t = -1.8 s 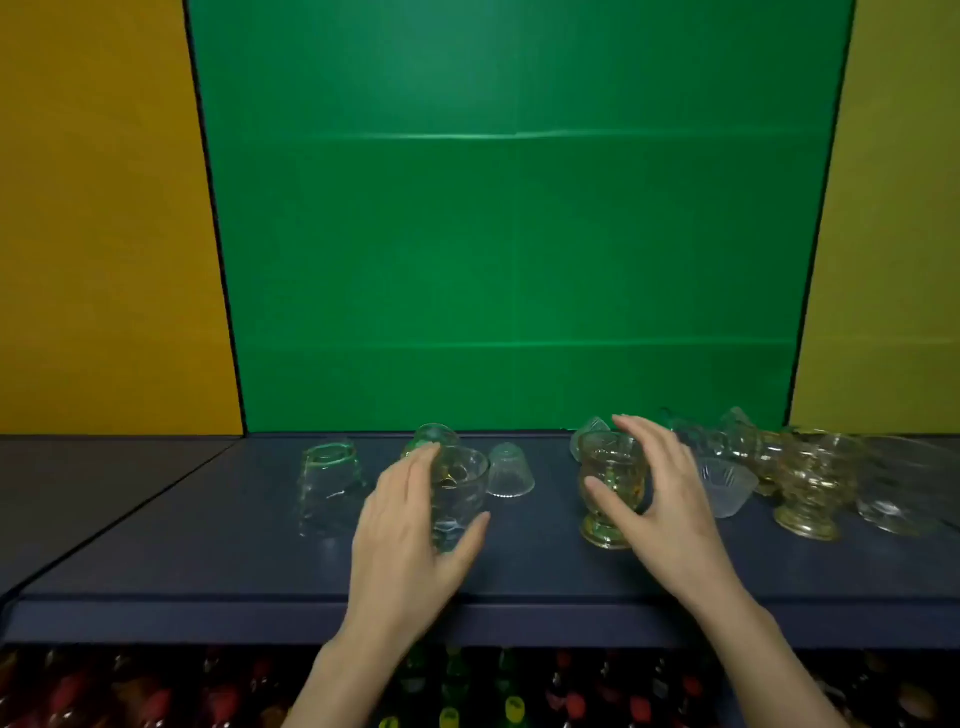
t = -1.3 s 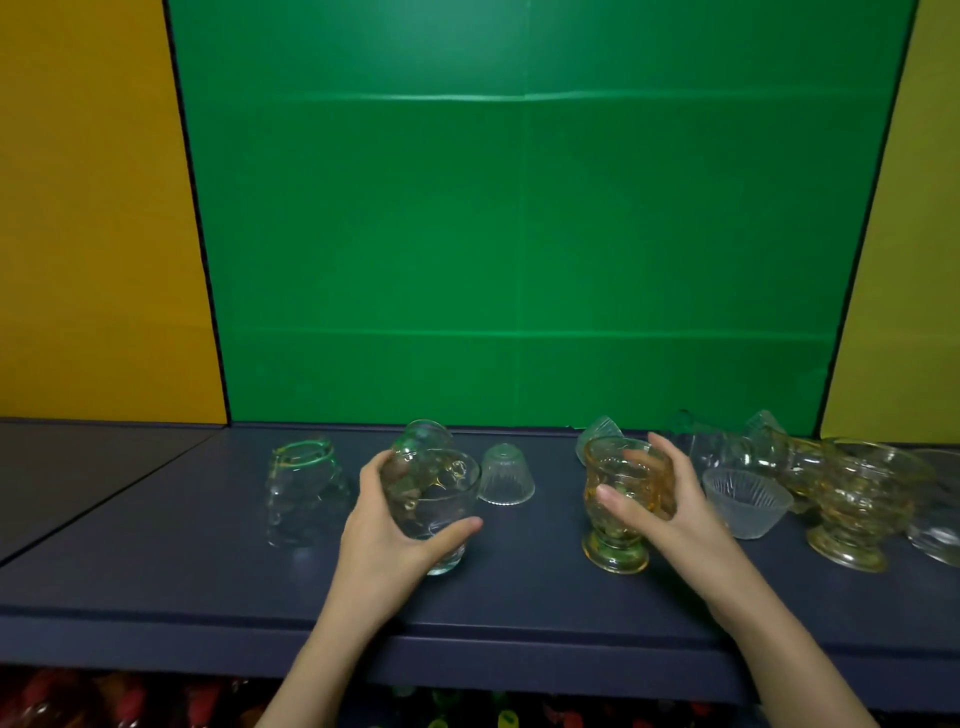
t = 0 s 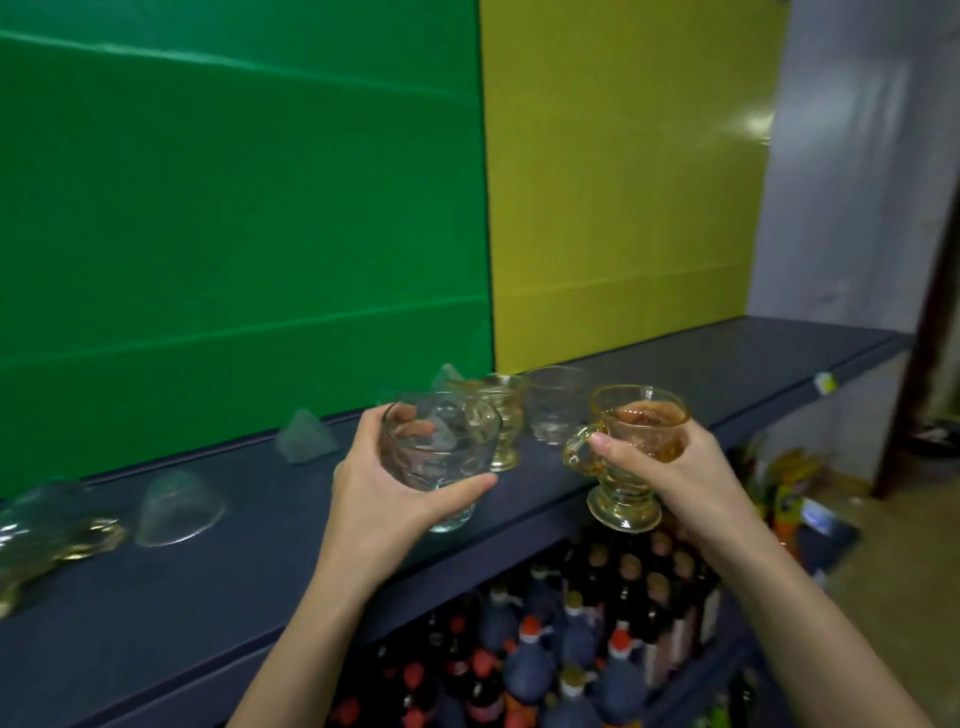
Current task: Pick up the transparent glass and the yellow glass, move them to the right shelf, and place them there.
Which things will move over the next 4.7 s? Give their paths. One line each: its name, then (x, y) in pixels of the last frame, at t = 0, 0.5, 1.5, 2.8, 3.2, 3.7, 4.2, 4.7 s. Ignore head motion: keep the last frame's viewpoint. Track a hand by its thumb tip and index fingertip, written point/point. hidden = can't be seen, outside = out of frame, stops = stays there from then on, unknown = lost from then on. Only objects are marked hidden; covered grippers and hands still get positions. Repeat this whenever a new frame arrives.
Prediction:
clear dimpled glass: (441, 455) (739, 420) (716, 341) (675, 346) stops
yellow footed glass mug: (634, 455) (889, 422) (783, 323) (723, 332) stops
left hand: (495, 491)/(427, 412) (806, 441)/(702, 384) (750, 348)/(694, 324) (696, 360)/(671, 337) (730, 371)/(706, 385) (697, 450)/(660, 480) (586, 461)/(538, 470) (530, 391)/(462, 370)
right hand: (595, 448)/(603, 415) (869, 411)/(846, 393) (770, 315)/(763, 307) (755, 319)/(750, 291) (765, 344)/(745, 330) (697, 401)/(663, 384) (611, 395)/(589, 379) (583, 391)/(557, 330)

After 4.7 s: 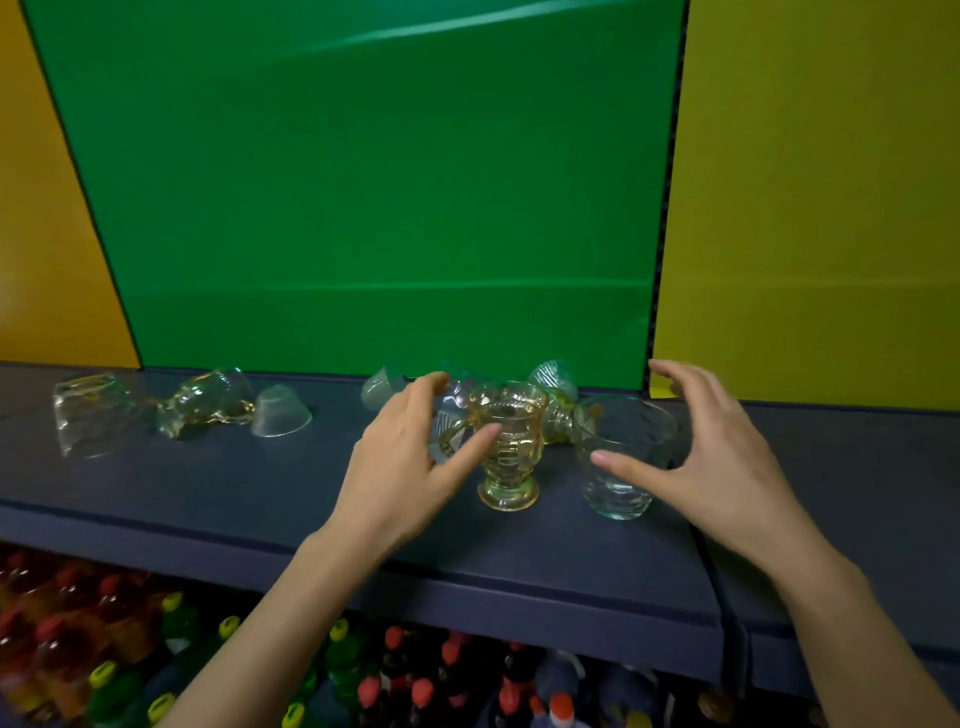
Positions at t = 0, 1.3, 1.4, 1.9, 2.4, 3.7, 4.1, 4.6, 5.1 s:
yellow footed glass mug: (510, 447) (527, 449) (556, 453) (889, 543) outside outside outside outside outside
clear dimpled glass: (624, 456) (708, 483) (769, 506) outside outside outside outside stops
left hand: (503, 428)/(455, 373) (561, 468)/(521, 399) (589, 475)/(549, 399) outside/(876, 450) outside outside outside outside outside
right hand: (593, 460)/(641, 353) (621, 508)/(720, 435) (674, 535)/(781, 449) outside outside outside outside outside outside

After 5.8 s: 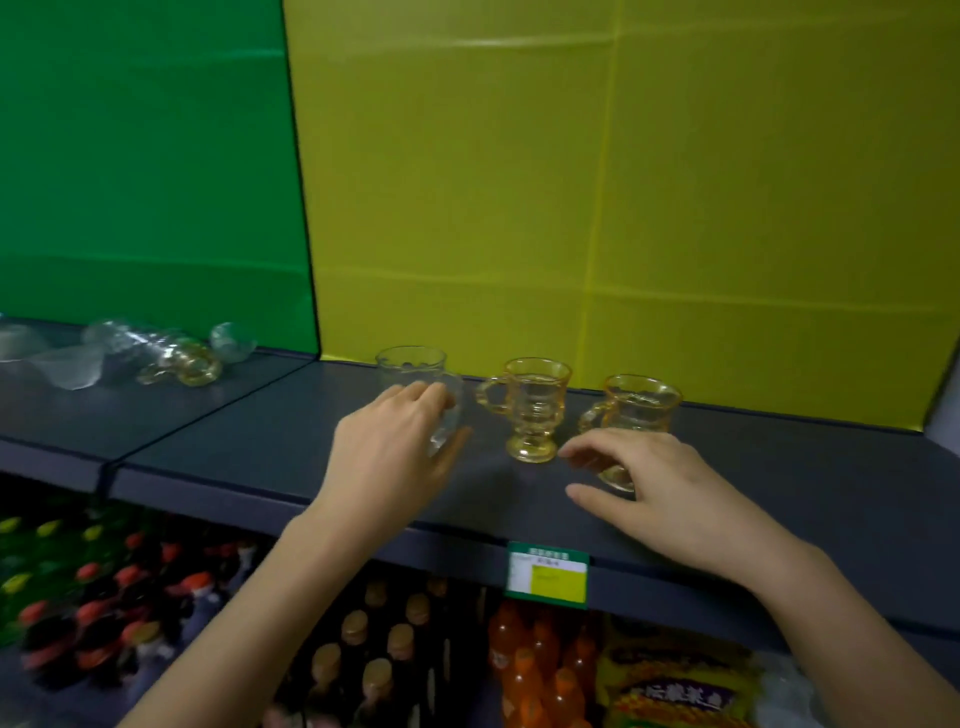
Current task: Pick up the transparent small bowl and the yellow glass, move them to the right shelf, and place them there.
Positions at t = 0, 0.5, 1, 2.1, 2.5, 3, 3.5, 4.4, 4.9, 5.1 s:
small ribbed clear bowl: (70, 365) (70, 365) (70, 365) (70, 365) (71, 357) (87, 363) (83, 340) (247, 447) (384, 438) (426, 438)
yellow footed glass mug: (180, 359) (180, 359) (180, 359) (180, 352) (194, 353) (159, 359) (104, 363) (350, 510) (548, 458) (565, 460)
left hand: (475, 425)/(453, 408) (83, 464)/(77, 443) outside (41, 354)/(44, 328) (37, 368)/(84, 335) (68, 375)/(89, 344) (42, 364)/(99, 326) (206, 504)/(269, 424) (364, 487)/(403, 416) (419, 490)/(444, 413)
right hand: (560, 483)/(549, 448) (202, 476)/(211, 436) (12, 436)/(39, 407) (141, 364)/(194, 338) (156, 362)/(206, 330) (126, 355)/(176, 327) (48, 355)/(138, 328) (282, 486)/(402, 439) (497, 432)/(590, 403) (521, 436)/(602, 408)

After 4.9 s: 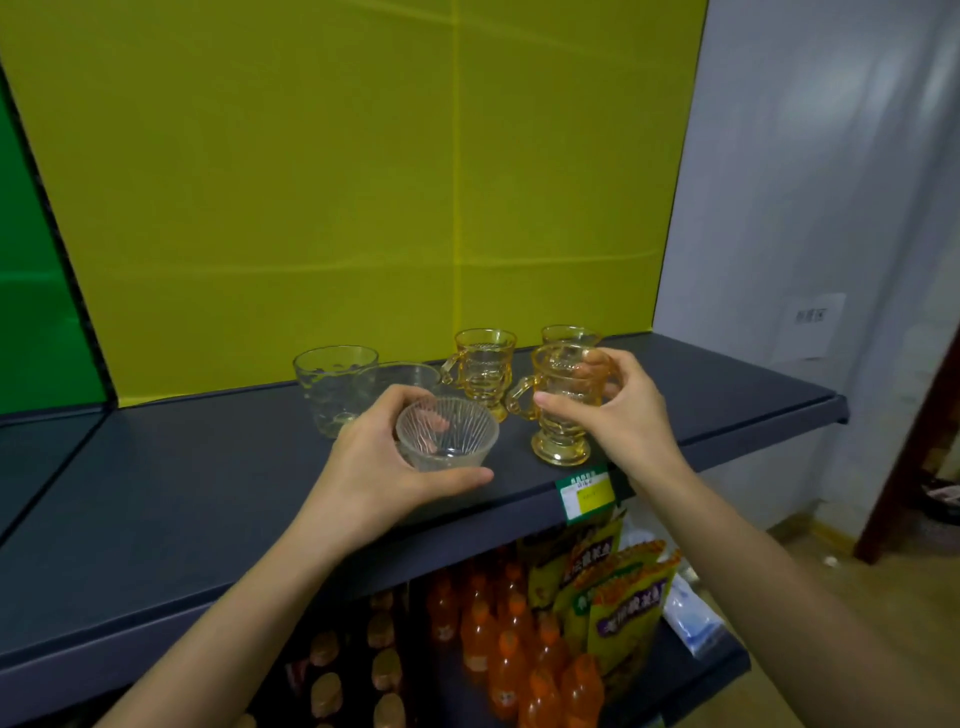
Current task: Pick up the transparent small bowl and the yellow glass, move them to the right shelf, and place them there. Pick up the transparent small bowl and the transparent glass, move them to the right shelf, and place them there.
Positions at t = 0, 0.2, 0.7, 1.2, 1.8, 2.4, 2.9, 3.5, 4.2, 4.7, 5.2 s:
small ribbed clear bowl: (447, 435) (480, 421) (531, 402) (668, 376) stops
yellow footed glass mug: (566, 402) (563, 402) (554, 384) stops
left hand: (493, 480)/(445, 409) (532, 461)/(477, 394) (582, 437)/(526, 382) (728, 400)/(648, 353) (699, 378)/(644, 348) (716, 379)/(668, 364) (502, 532)/(433, 527) outside outside outside outside
right hand: (532, 393)/(579, 349) (533, 394)/(573, 353) (527, 384)/(561, 344) (674, 386)/(658, 368) (767, 380)/(744, 368) (727, 382)/(694, 368) (580, 490)/(537, 469) outside outside outside outside

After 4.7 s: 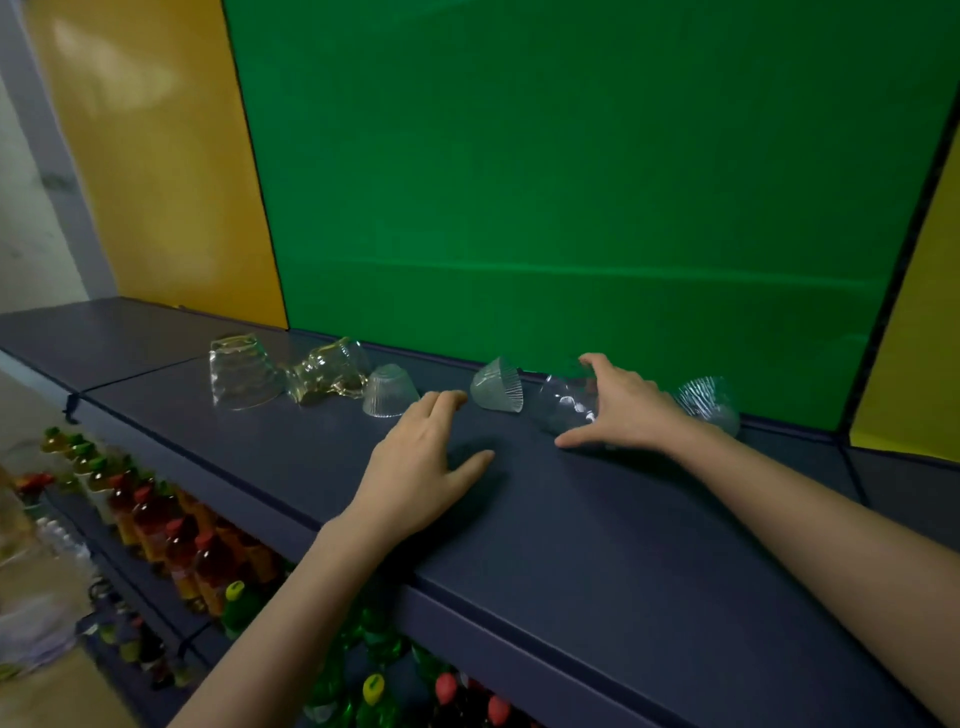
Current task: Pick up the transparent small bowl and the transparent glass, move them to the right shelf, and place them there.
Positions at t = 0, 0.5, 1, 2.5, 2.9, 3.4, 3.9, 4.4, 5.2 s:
small ribbed clear bowl: (497, 386) (500, 388) (519, 376) outside outside hidden hidden hidden hidden
clear dimpled glass: (571, 405) (625, 377) (665, 430) hidden outside outside stops
left hand: (495, 445)/(470, 388) (518, 428)/(496, 334) (529, 400)/(509, 342) outside outside unknown
right hand: (549, 446)/(579, 356) (569, 386)/(641, 321) (596, 434)/(689, 365) unknown

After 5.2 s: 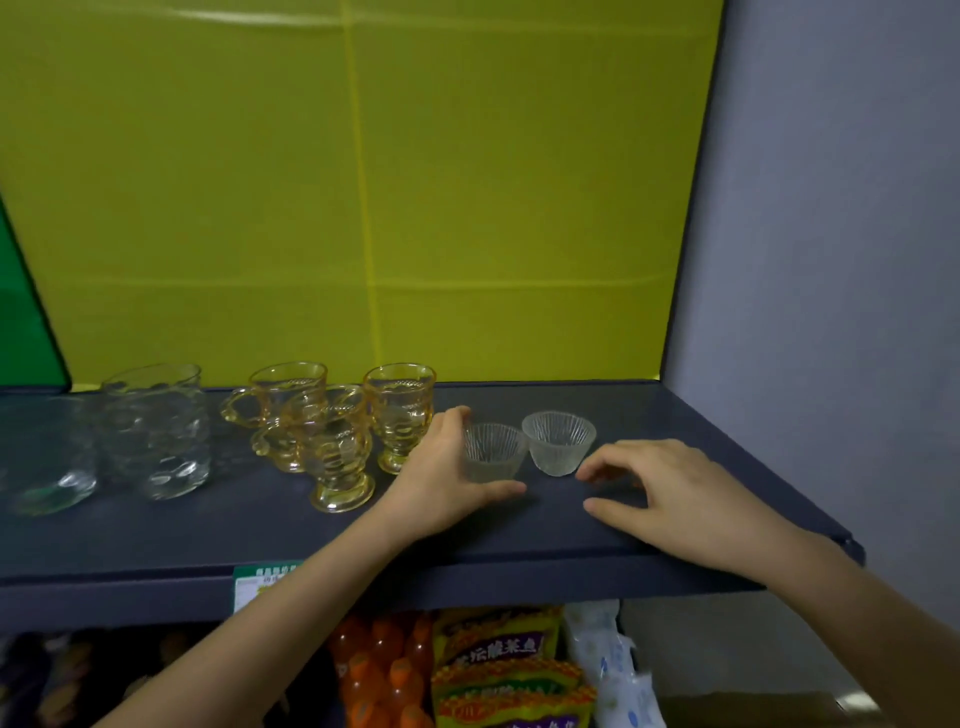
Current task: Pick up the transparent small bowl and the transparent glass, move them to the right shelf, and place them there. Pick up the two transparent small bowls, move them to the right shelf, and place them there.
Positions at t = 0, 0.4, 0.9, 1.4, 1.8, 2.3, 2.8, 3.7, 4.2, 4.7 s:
left hand: (526, 484)/(473, 402) (416, 526)/(393, 497) outside outside outside outside outside outside outside outside
right hand: (577, 499)/(570, 477) (507, 513)/(487, 483) (102, 630)/(89, 584) outside outside outside outside outside outside outside

